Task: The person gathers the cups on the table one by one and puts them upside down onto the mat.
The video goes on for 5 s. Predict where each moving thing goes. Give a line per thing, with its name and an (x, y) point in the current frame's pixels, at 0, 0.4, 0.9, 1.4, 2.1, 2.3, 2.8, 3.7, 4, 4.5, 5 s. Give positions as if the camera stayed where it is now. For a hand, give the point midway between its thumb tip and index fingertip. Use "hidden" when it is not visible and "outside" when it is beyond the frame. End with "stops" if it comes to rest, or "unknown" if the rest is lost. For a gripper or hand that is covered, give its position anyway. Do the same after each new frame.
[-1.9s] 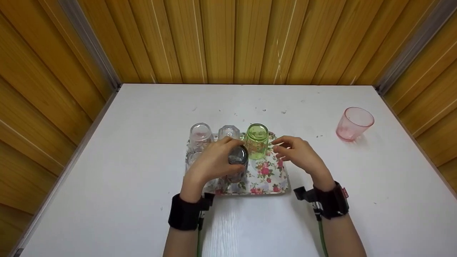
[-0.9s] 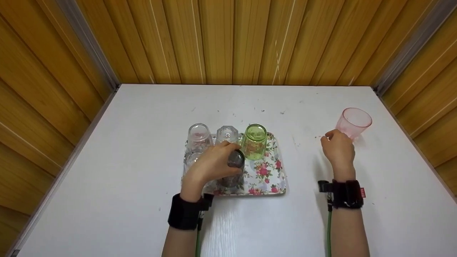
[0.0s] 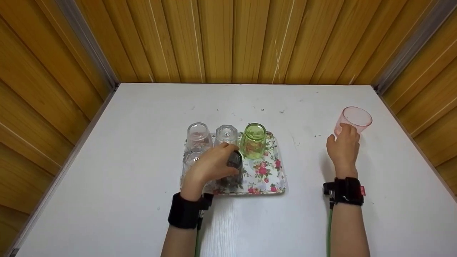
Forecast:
pink translucent cup: (353, 123) (353, 123) (352, 123) (352, 124) (349, 128) (348, 129) (347, 130) (345, 133) (343, 135) (342, 136) (338, 139)
right hand: (341, 132) (346, 130) (348, 132) (349, 132) (351, 137) (352, 139) (354, 140) (347, 139) (341, 140) (347, 135) (347, 132)

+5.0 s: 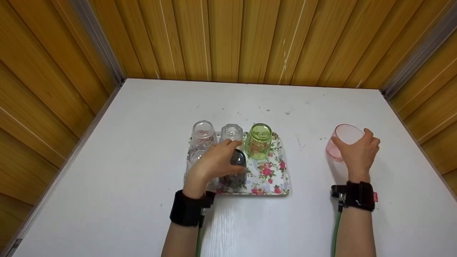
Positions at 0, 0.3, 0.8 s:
pink translucent cup: (345, 142) (338, 139) (314, 132)
right hand: (354, 135) (349, 132) (325, 127)

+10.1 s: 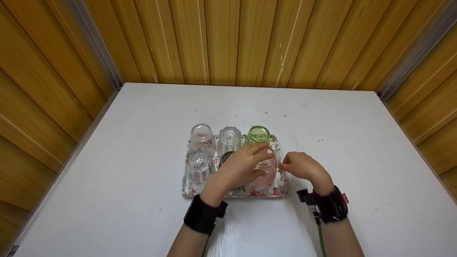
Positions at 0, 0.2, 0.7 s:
right hand: (286, 170) (286, 174) (293, 177)

